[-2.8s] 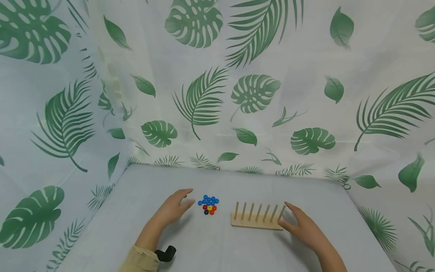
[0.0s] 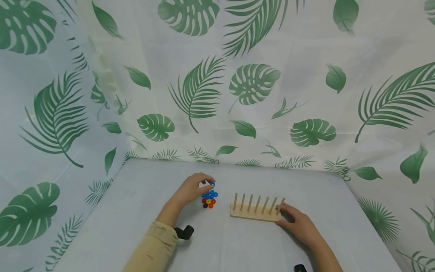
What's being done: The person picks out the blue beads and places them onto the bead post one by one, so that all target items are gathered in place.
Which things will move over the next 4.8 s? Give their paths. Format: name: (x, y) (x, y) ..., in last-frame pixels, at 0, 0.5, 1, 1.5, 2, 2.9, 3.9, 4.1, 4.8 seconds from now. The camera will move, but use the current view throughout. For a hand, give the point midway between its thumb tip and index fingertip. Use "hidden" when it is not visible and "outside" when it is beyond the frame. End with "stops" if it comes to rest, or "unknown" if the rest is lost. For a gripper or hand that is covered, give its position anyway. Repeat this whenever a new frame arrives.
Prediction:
blue bead: (213, 184) (227, 186) (235, 190) (236, 193) (236, 198) (235, 204) (235, 206) stops
left hand: (221, 184) (236, 187) (243, 190) (245, 193) (244, 198) (243, 203) (242, 206) stops

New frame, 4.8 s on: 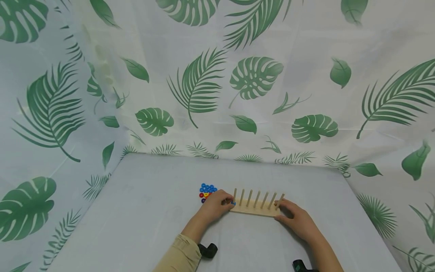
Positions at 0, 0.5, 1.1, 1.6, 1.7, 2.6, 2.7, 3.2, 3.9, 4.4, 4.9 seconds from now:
blue bead: (202, 189) (202, 189) (202, 189) (202, 189) (202, 189) (202, 188) (202, 188) (202, 188) (205, 183) (215, 180) (226, 183)
left hand: (241, 203) (239, 198) (211, 185) (208, 189) (208, 189) (210, 189) (210, 189) (210, 189) (213, 184) (224, 181) (235, 184)

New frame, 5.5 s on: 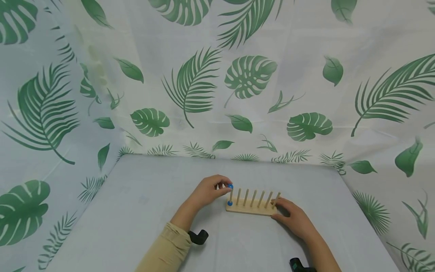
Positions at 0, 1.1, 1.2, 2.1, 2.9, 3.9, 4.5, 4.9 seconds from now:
blue bead: (230, 186) (231, 195) (231, 195) (230, 201) stops
left hand: (239, 187) (239, 194) (239, 195) (238, 200) (238, 200) (211, 179) (207, 182) (209, 184)

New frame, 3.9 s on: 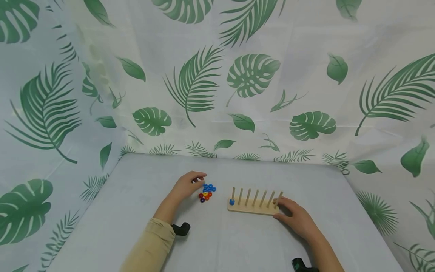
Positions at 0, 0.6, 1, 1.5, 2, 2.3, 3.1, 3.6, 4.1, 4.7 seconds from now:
blue bead: (203, 183) (203, 183) (203, 183) (202, 183) (202, 183) (201, 181) (211, 176) (225, 181) (232, 185) (234, 188)
left hand: (213, 178) (209, 182) (211, 183) (210, 184) (210, 183) (210, 182) (220, 178) (234, 182) (240, 185) (242, 188)

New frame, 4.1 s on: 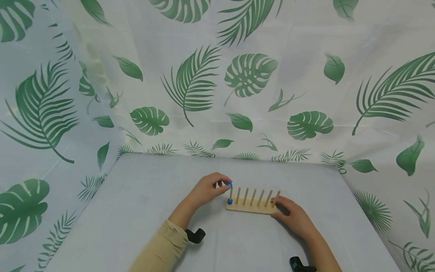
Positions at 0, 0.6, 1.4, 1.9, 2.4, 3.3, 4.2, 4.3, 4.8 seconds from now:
blue bead: (230, 184) (232, 187) (231, 193) (231, 196) stops
left hand: (238, 184) (240, 188) (239, 193) (239, 196) (238, 198) (238, 198) (218, 183) (214, 183) (208, 187)

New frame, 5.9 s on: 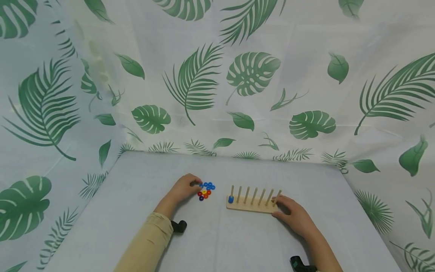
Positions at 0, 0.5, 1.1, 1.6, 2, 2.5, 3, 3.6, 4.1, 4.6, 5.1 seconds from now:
blue bead: (202, 186) (201, 186) (201, 184) (202, 180) (206, 178) (219, 176) (228, 180) (233, 185) (232, 188) (232, 191) (231, 195)
left hand: (209, 185) (209, 186) (210, 184) (211, 181) (216, 179) (228, 177) (237, 180) (242, 186) (241, 188) (240, 191) (240, 194)

